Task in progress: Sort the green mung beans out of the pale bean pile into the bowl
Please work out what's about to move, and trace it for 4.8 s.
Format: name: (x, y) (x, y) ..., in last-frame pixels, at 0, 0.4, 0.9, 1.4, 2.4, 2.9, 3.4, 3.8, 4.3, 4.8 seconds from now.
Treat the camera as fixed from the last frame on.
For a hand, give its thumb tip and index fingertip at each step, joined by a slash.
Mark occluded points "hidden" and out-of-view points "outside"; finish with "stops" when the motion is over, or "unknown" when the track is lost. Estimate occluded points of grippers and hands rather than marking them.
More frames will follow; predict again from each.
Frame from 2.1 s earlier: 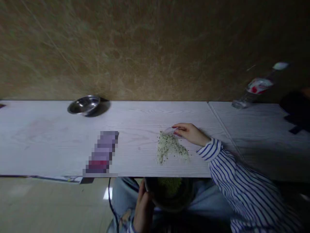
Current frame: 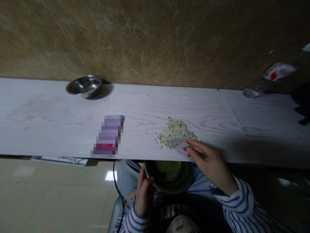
clear plastic protractor: (180, 146) (175, 148) (176, 147) (169, 146) (169, 140) (171, 139) (167, 140) (170, 136) (174, 135) (171, 132)
steel bowl of green mung beans: (169, 175) (168, 175) (167, 174) (166, 175) (165, 175) (164, 175) (164, 175) (164, 175) (162, 175) (160, 175)
left hand: (151, 175)/(150, 161) (150, 176)/(148, 160) (150, 175)/(147, 160) (148, 176)/(146, 161) (147, 176)/(145, 162) (147, 176)/(145, 162) (146, 176)/(145, 162) (145, 175)/(144, 162) (144, 176)/(143, 162) (141, 178)/(140, 163)
right hand: (188, 149)/(183, 142) (182, 152)/(177, 145) (184, 149)/(180, 143) (177, 147)/(172, 142) (177, 143)/(173, 137) (178, 142)/(174, 136) (175, 142)/(170, 137) (177, 140)/(173, 134) (180, 138)/(177, 133) (176, 134)/(173, 129)

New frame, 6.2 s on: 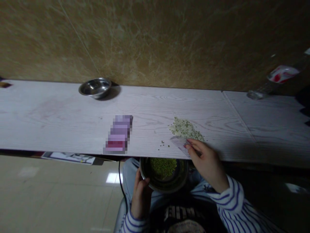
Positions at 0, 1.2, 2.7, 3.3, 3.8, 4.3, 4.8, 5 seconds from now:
clear plastic protractor: (180, 144) (155, 151) (210, 144) (196, 150) (188, 134) (200, 130) (194, 137) (192, 140)
steel bowl of green mung beans: (164, 173) (152, 176) (170, 175) (182, 177) (182, 177) (182, 178) (183, 178) (184, 179)
left hand: (148, 176)/(145, 160) (134, 183)/(135, 166) (154, 177)/(151, 161) (163, 173)/(160, 161) unknown
right hand: (188, 146)/(184, 140) (163, 150)/(157, 147) (218, 147)/(213, 142) (207, 149)/(199, 146) (199, 133)/(192, 131) (208, 132)/(203, 128) (203, 138)/(196, 134) (204, 141)/(196, 138)

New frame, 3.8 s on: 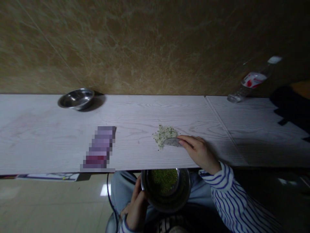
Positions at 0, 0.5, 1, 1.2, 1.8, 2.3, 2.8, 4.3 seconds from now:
clear plastic protractor: (172, 142) (184, 137) (177, 145) (175, 148) (195, 156) (189, 156) (188, 154) (180, 159)
pile of pale grains mixed with mung beans: (167, 136) (169, 137) (167, 139) (168, 140) (170, 141) stops
right hand: (182, 140)/(176, 138) (191, 138)/(187, 134) (186, 146)/(180, 142) (186, 149)/(180, 145) (204, 157)/(199, 154) (198, 156)/(193, 153) (197, 154)/(191, 151) (189, 158)/(183, 155)

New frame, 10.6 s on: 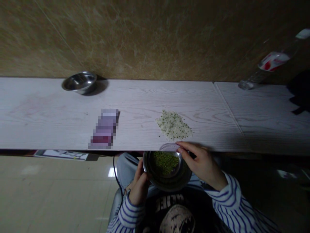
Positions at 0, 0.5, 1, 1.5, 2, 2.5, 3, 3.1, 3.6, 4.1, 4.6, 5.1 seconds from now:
clear plastic protractor: (170, 148) (173, 138) (164, 148) (176, 135) (176, 122) (182, 117) (176, 121) (174, 123) (185, 130) (183, 135) (201, 135) (198, 135)
steel bowl of green mung beans: (167, 169) (165, 168) (157, 168) (164, 169) (170, 168) (171, 170) (170, 170) (170, 170) (172, 170) (173, 170) stops
left hand: (149, 172)/(148, 156) (147, 171)/(145, 154) (139, 170)/(137, 155) (145, 168)/(144, 154) (151, 165)/(151, 153) (152, 166)/(151, 153) (151, 168)/(150, 154) (151, 168)/(150, 154) (153, 170)/(153, 154) (155, 170)/(154, 155) (157, 169)/(157, 154) (157, 170)/(156, 155)
right hand: (180, 148)/(173, 144) (181, 140)/(177, 135) (174, 147)/(168, 144) (186, 136)/(179, 133) (185, 122)/(179, 119) (190, 118)/(186, 114) (184, 120)/(178, 117) (183, 122)/(178, 120) (195, 129)/(189, 126) (193, 134)/(186, 131) (210, 136)/(204, 132) (208, 137)/(202, 133)

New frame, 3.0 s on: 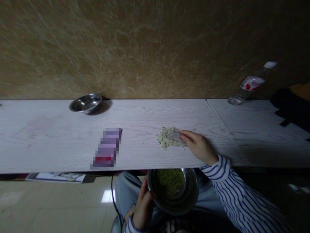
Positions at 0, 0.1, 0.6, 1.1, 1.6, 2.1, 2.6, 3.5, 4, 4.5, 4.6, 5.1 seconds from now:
clear plastic protractor: (175, 137) (174, 139) (184, 145) (183, 151) (200, 150) (198, 150) (197, 156) (191, 155) (188, 156) (189, 154) (189, 154) (184, 156)
left hand: (153, 189)/(152, 173) (153, 188)/(152, 172) (156, 190)/(154, 172) (157, 190)/(155, 173) (159, 190)/(158, 172) (159, 191)/(158, 173) (160, 192)/(159, 174) (159, 193)/(157, 174) (159, 193)/(157, 174) stops
right hand: (182, 136)/(177, 133) (182, 138)/(177, 136) (193, 145)/(187, 142) (192, 150)/(185, 147) (208, 151)/(202, 147) (207, 152)/(201, 148) (207, 157)/(201, 152) (201, 156)/(195, 151) (198, 156)/(192, 151) (198, 154)/(192, 150) (198, 154)/(192, 149) (194, 155)/(187, 151)

